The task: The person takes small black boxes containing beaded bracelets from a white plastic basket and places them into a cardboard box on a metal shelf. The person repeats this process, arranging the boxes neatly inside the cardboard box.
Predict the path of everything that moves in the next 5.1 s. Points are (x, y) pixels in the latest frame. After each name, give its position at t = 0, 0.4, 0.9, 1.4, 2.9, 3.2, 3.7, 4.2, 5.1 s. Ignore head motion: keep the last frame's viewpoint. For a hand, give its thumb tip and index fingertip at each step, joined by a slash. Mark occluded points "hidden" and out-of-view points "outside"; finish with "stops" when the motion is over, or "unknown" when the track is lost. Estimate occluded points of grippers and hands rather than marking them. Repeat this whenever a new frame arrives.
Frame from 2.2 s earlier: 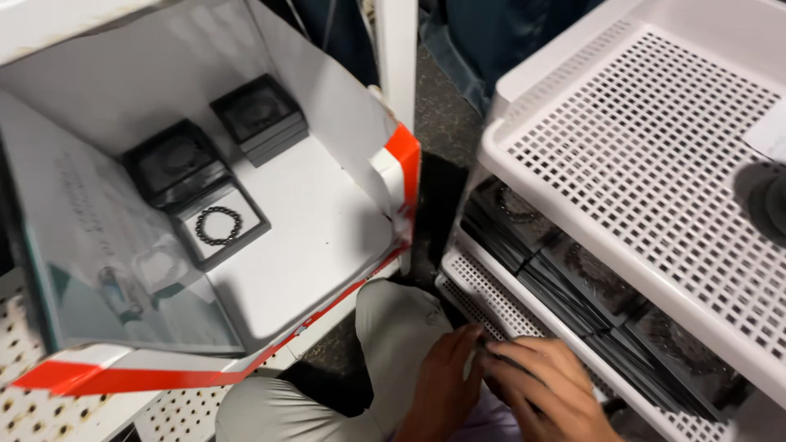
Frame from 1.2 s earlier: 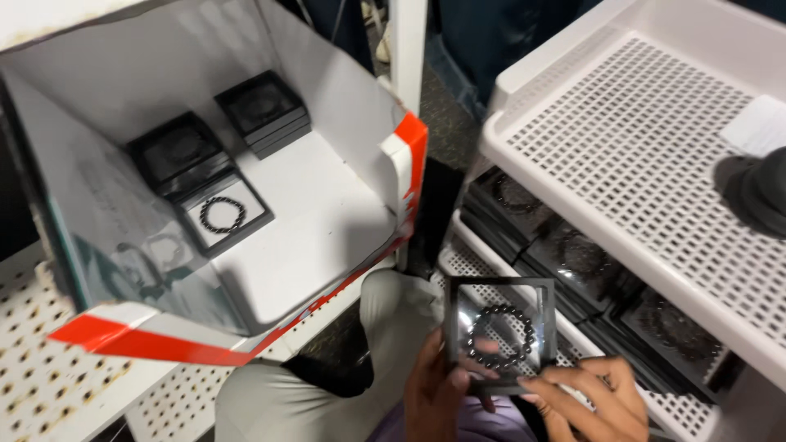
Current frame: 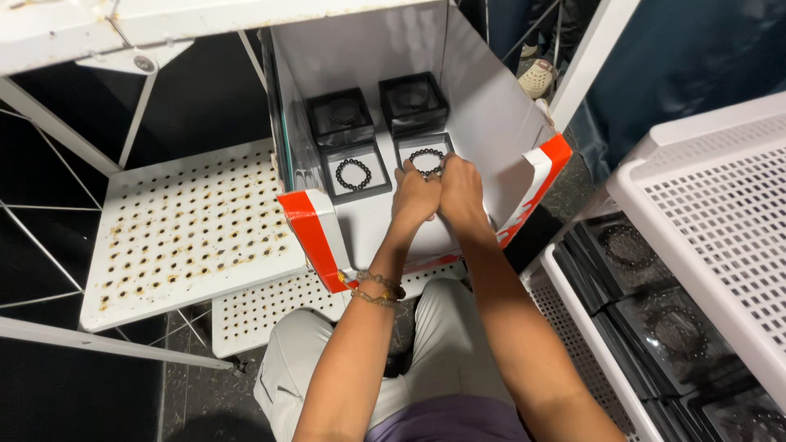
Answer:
black bracelet display box: (749, 421) (749, 421) (749, 421) (749, 421) (559, 278) (510, 275) (438, 257) (400, 199) (348, 162)
left hand: (437, 180)/(407, 170) (433, 175)/(409, 167) (441, 178)/(412, 155) (542, 320)/(555, 291) (522, 293)/(510, 249) (485, 306)/(458, 260) (441, 312)/(385, 269) (429, 272)/(359, 239) (395, 180)/(347, 185)
right hand: (439, 181)/(442, 172) (440, 177)/(440, 160) (444, 181)/(453, 152) (538, 324)/(541, 307) (591, 341)/(591, 328) (531, 336)/(531, 325) (486, 305)/(480, 292) (427, 246)/(432, 227) (373, 190)/(370, 181)

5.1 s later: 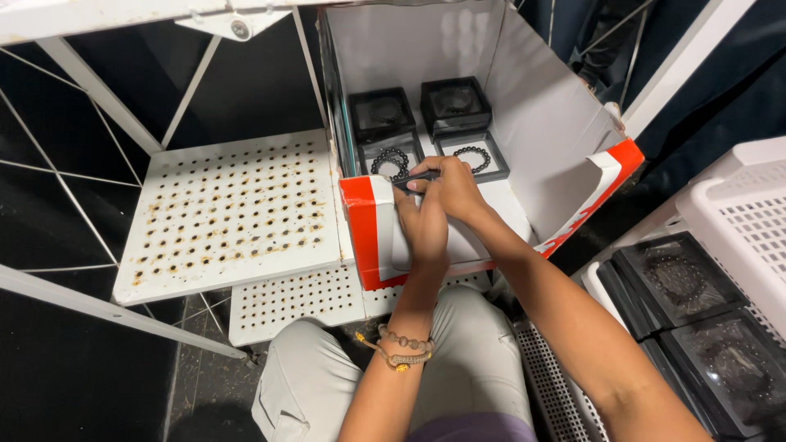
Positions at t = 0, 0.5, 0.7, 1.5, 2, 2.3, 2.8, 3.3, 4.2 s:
left hand: (443, 185)/(390, 187) (442, 180)/(394, 182) (452, 194)/(406, 178) (498, 383)/(490, 350) (498, 383)/(490, 353) (498, 383)/(491, 352) (498, 382)/(491, 350) (499, 388)/(493, 355) outside/(743, 426)
right hand: (414, 194)/(412, 185) (411, 194)/(417, 174) (415, 193)/(417, 171) (464, 372)/(453, 356) (465, 368)/(451, 359) (467, 356)/(451, 353) (466, 362)/(451, 351) (468, 365)/(453, 353) outside/(785, 439)

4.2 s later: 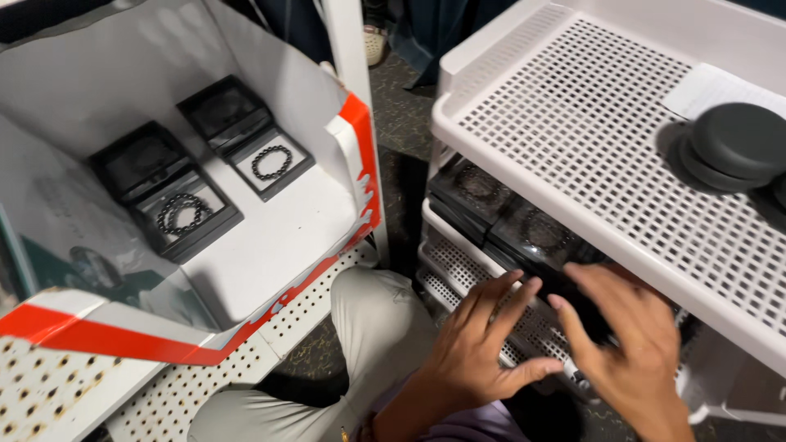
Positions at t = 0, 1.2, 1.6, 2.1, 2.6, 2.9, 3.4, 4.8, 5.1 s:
black bracelet display box: (626, 301) (441, 311) (300, 274) (239, 152) (254, 152) (252, 150) (263, 153) stops
left hand: (565, 379)/(539, 294) (391, 332)/(377, 286) (282, 329)/(237, 303) (234, 168)/(195, 168) (251, 169)/(229, 175) (247, 174)/(231, 180) (248, 167)/(206, 157) (450, 212)/(421, 180) (441, 206)/(425, 195)
right hand: (555, 309)/(570, 281) (457, 387)/(487, 279) (367, 309)/(369, 247) (270, 148)/(284, 140) (272, 164)/(295, 153) (272, 168)/(287, 156) (281, 190)/(262, 169) (489, 243)/(498, 205) (486, 236)/(487, 221)

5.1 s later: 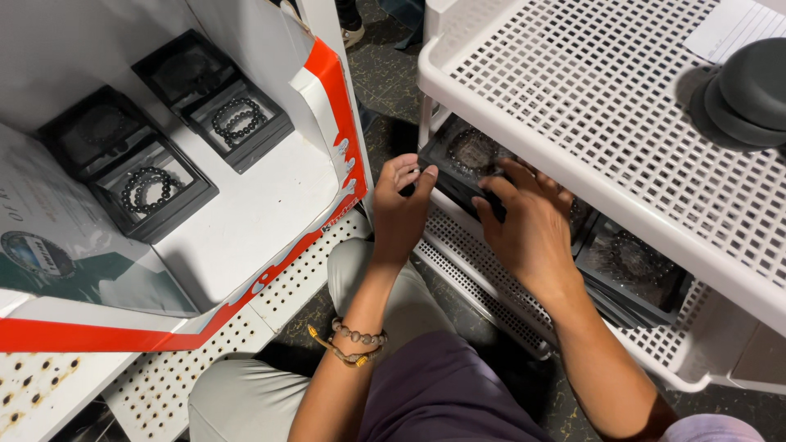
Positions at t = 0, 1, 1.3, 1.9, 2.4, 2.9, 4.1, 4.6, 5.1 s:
black bracelet display box: (473, 152) (444, 219) (439, 220) (437, 223) (344, 268) (160, 175) (122, 184) (120, 184) (136, 185)
left hand: (432, 176)/(415, 164) (407, 264)/(389, 224) (414, 268)/(391, 237) (428, 280)/(390, 241) (360, 328)/(298, 304) (268, 259)/(109, 283) (199, 203)/(148, 219) (200, 202)/(151, 213) (216, 225)/(175, 204)
right hand: (481, 208)/(481, 192) (467, 291)/(503, 190) (470, 278)/(494, 194) (453, 286)/(477, 203) (380, 309)/(369, 277) (228, 241)/(211, 204) (164, 213)/(150, 190) (173, 208)/(153, 189) (184, 202)/(157, 178)

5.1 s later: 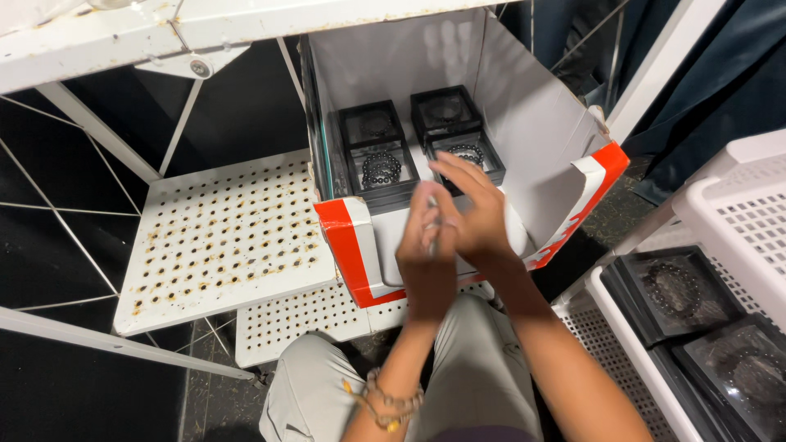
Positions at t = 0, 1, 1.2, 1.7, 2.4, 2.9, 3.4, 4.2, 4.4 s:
black bracelet display box: (745, 376) (745, 376) (745, 376) (745, 376) (745, 376) (711, 376) (628, 349) (522, 283) (487, 249)
left hand: (453, 227)/(430, 199) (448, 356)/(445, 369) (451, 359)/(445, 365) (525, 389)/(529, 383) (692, 388)/(707, 367) (680, 374)/(667, 329) (587, 329)/(587, 290) (484, 302)/(454, 260) (459, 281)/(425, 243)
right hand: (436, 200)/(435, 177) (465, 378)/(464, 360) (467, 377)/(465, 360) (526, 420)/(515, 394) (714, 435)/(767, 418) outside/(709, 436) (614, 416)/(692, 366) (549, 349)/(567, 329) (519, 308)/(530, 295)

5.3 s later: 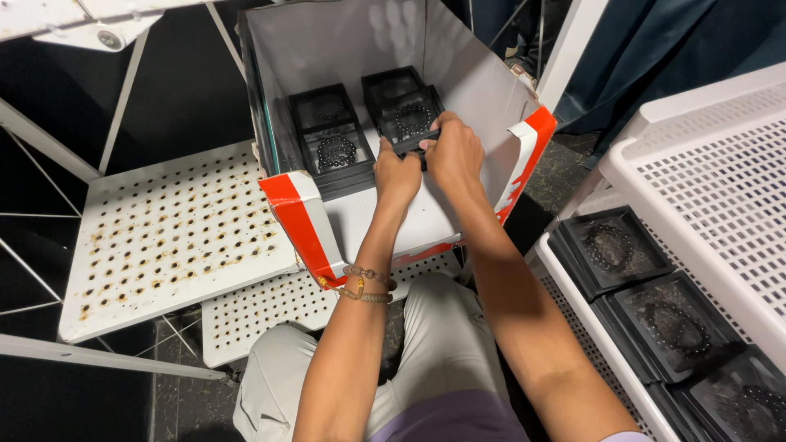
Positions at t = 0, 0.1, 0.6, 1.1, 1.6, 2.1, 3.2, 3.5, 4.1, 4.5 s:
black bracelet display box: (744, 406) (744, 406) (744, 406) (744, 406) (744, 406) (744, 406) (744, 406) (744, 406) (736, 434) (724, 409)
left hand: (413, 159)/(385, 145) (414, 160)/(386, 145) (424, 170)/(391, 155) (423, 171)/(393, 153) (465, 277)/(480, 268) (411, 325)/(409, 328) (426, 320)/(433, 323) (514, 330)/(524, 336) (696, 432)/(709, 386) (698, 417)/(684, 357)
right hand: (423, 150)/(436, 139) (424, 151)/(436, 142) (431, 159)/(438, 152) (431, 154)/(433, 141) (470, 280)/(463, 282) (411, 367)/(409, 324) (432, 353)/(425, 319) (511, 376)/(506, 332) outside/(685, 439) outside/(715, 425)

